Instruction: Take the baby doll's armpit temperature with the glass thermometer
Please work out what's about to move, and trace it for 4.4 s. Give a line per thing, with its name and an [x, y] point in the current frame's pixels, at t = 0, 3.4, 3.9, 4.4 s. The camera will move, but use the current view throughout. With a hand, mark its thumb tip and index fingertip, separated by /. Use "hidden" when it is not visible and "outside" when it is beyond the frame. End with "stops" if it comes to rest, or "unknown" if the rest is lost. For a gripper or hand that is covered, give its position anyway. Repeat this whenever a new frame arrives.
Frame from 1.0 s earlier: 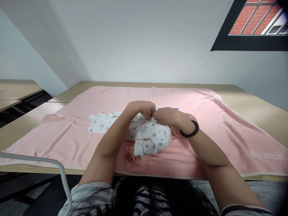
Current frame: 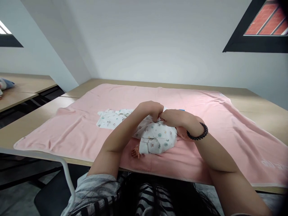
left hand: [154, 120]/[155, 118] [142, 119]/[146, 119] [152, 117]/[153, 116] [144, 115]/[144, 114]

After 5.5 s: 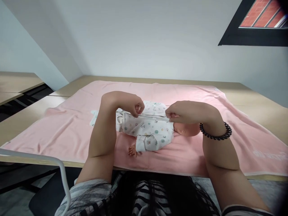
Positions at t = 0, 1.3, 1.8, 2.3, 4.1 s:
left hand: [135, 116]/[136, 116] [138, 111]/[139, 108] [137, 102]/[137, 103] [138, 103]/[136, 103] [151, 103]/[149, 105]
right hand: [175, 118]/[179, 117] [168, 115]/[168, 116] [172, 107]/[167, 108] [160, 114]/[165, 112] [183, 105]/[182, 105]

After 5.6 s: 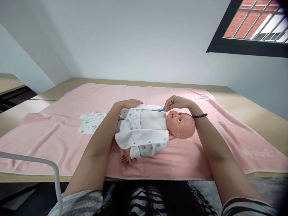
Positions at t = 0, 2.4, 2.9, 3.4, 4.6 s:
left hand: [142, 104]/[144, 105] [136, 103]/[136, 108] unknown
right hand: [167, 111]/[165, 110] [147, 110]/[151, 110] [146, 121]/[141, 115] [136, 133]/[129, 125] unknown

